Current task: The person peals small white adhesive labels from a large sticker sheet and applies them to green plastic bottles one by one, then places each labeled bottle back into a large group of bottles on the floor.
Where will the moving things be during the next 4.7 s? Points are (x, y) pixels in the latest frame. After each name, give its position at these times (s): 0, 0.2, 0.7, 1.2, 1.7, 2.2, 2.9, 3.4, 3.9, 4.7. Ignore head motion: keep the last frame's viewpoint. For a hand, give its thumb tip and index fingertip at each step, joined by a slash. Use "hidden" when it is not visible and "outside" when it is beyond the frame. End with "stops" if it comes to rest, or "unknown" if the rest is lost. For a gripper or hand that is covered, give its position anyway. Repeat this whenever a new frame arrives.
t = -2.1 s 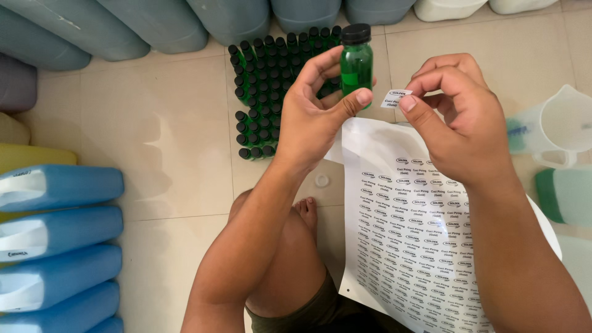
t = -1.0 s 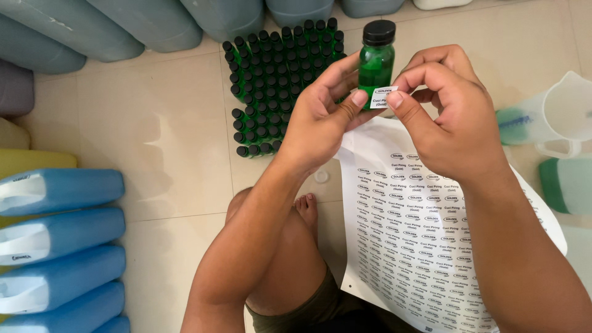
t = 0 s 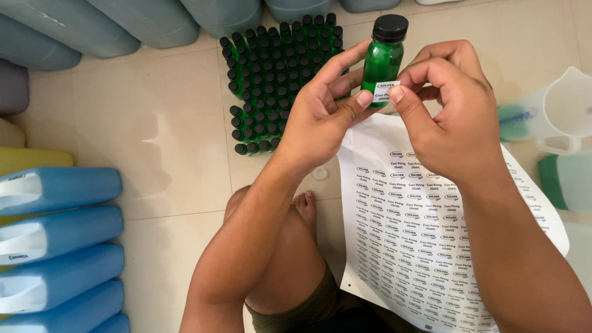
green bottle with black cap: (384, 59) (384, 58) (371, 56) (382, 57) (386, 60) (372, 54) (386, 62) (389, 61) (389, 62) (393, 62)
small white adhesive label: (386, 92) (387, 92) (392, 89) (386, 90) (388, 91) (390, 90) (389, 91) (391, 91) (394, 88) (399, 88)
left hand: (372, 93)/(370, 43) (373, 94)/(369, 44) (367, 93)/(355, 43) (371, 91)/(368, 43) (374, 92)/(372, 45) (362, 89)/(357, 40) (373, 94)/(373, 47) (376, 95)/(374, 47) (387, 94)/(380, 46) (385, 94)/(380, 50)
right hand: (396, 87)/(400, 90) (396, 86)/(399, 89) (405, 87)/(405, 87) (398, 87)/(399, 90) (397, 89)/(401, 91) (400, 86)/(402, 88) (398, 88)/(402, 90) (401, 86)/(405, 89) (404, 87)/(406, 90) (410, 84)/(414, 89)

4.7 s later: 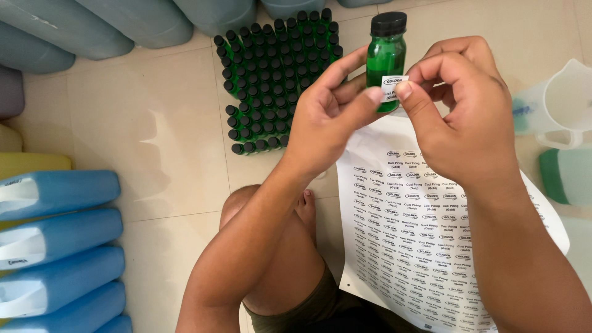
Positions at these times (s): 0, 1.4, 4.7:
green bottle with black cap: (387, 60) (362, 59) hidden
large white sticker sheet: (428, 228) (428, 228) (450, 207)
small white adhesive label: (393, 87) (366, 97) hidden
left hand: (379, 93)/(373, 47) (366, 80)/(360, 39) (237, 91)/(223, 85)
right hand: (404, 83)/(408, 87) (382, 92)/(379, 48) (441, 125)/(449, 108)

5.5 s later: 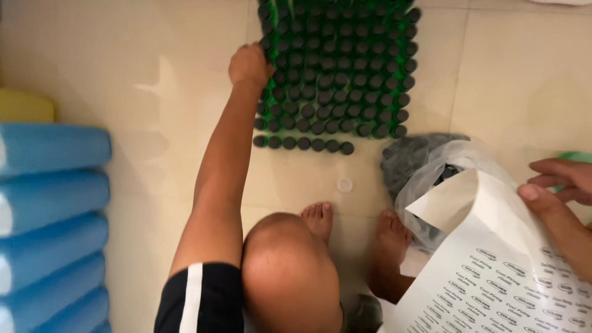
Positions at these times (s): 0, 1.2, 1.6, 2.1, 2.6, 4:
green bottle with black cap: hidden outside (544, 206) (545, 222) (533, 238) (530, 242)
large white sticker sheet: (500, 277) (555, 332) outside outside outside outside
left hand: (271, 71)/(258, 59) outside/(575, 162) outside/(561, 179) outside outside outside/(588, 242)
right hand: (525, 190)/(532, 165) outside outside outside outside (578, 293)/outside

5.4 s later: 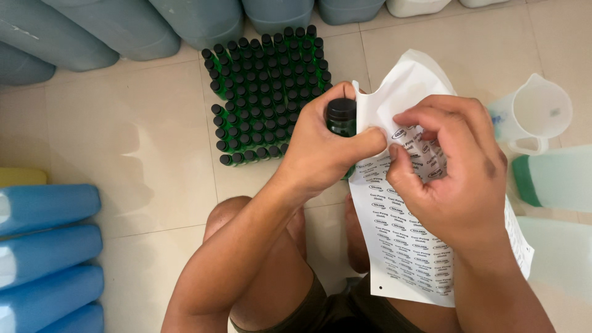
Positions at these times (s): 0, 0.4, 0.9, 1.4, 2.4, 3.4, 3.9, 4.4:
green bottle with black cap: (341, 126) (340, 124) (342, 124) (342, 125) (340, 115) (320, 108) (303, 69) (365, 78)
large white sticker sheet: (421, 203) (419, 204) (420, 206) (420, 205) (418, 183) (409, 192) (434, 238) (434, 238)
small white adhesive label: (402, 138) (399, 138) (400, 138) (402, 138) (405, 118) (413, 86) (409, 80) (412, 91)
left hand: (380, 134)/(352, 127) (379, 135)/(355, 127) (379, 136)/(360, 126) (380, 131)/(355, 125) (382, 119)/(366, 105) (312, 48)/(315, 64) (276, 53)/(295, 38) (366, 103)/(368, 45)
right hand: (402, 146)/(404, 118) (398, 143)/(399, 119) (400, 145)/(399, 122) (403, 143)/(403, 120) (422, 93)/(399, 108) (436, 78)/(436, 78) (429, 92)/(434, 78) (436, 90)/(436, 88)

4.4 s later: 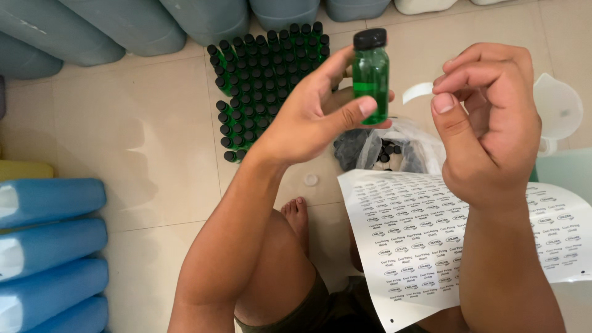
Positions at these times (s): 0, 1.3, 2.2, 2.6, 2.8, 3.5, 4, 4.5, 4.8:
green bottle with black cap: (371, 78) (390, 83) (377, 46) (359, 38) (355, 37) (344, 26) (351, 28) stops
small white adhesive label: (418, 91) (413, 104) (387, 59) (368, 50) (367, 49) (364, 46) (360, 50) stops
left hand: (372, 102)/(375, 44) (377, 96)/(390, 59) (365, 58)/(376, 27) (349, 49)/(356, 19) (351, 58)/(349, 18) (340, 47)/(337, 10) (347, 54)/(344, 15) stops
right hand: (443, 90)/(443, 88) (433, 100)/(430, 101) (398, 53)/(398, 52) (376, 52)/(381, 49) (373, 51)/(378, 51) (375, 46)/(378, 49) (369, 50)/(372, 54) stops

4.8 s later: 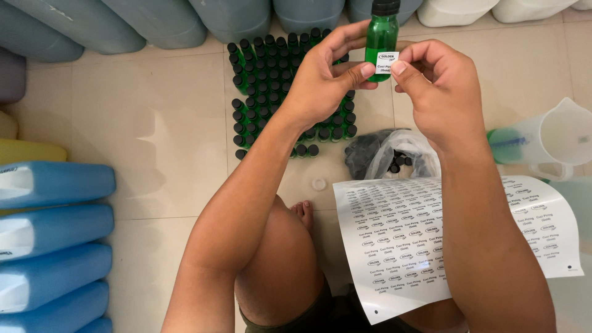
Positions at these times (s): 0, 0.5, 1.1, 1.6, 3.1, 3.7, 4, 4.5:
green bottle with black cap: (382, 38) (383, 41) (385, 42) (385, 42) (389, 44) (380, 54) (310, 47) (220, 86)
small white adhesive label: (387, 63) (386, 64) (389, 65) (389, 64) (387, 66) (382, 76) (314, 61) (226, 95)
left hand: (375, 65)/(375, 25) (376, 67)/(376, 25) (378, 68)/(378, 27) (380, 62)/(383, 29) (381, 53)/(388, 27) (385, 69)/(384, 17) (311, 36)/(307, 19) (222, 83)/(211, 73)
right hand: (395, 63)/(397, 67) (392, 64)/(395, 68) (396, 63)/(398, 67) (397, 62)/(398, 68) (391, 67)/(398, 45) (384, 83)/(386, 51) (392, 90)/(392, 73) (396, 115)/(397, 101)

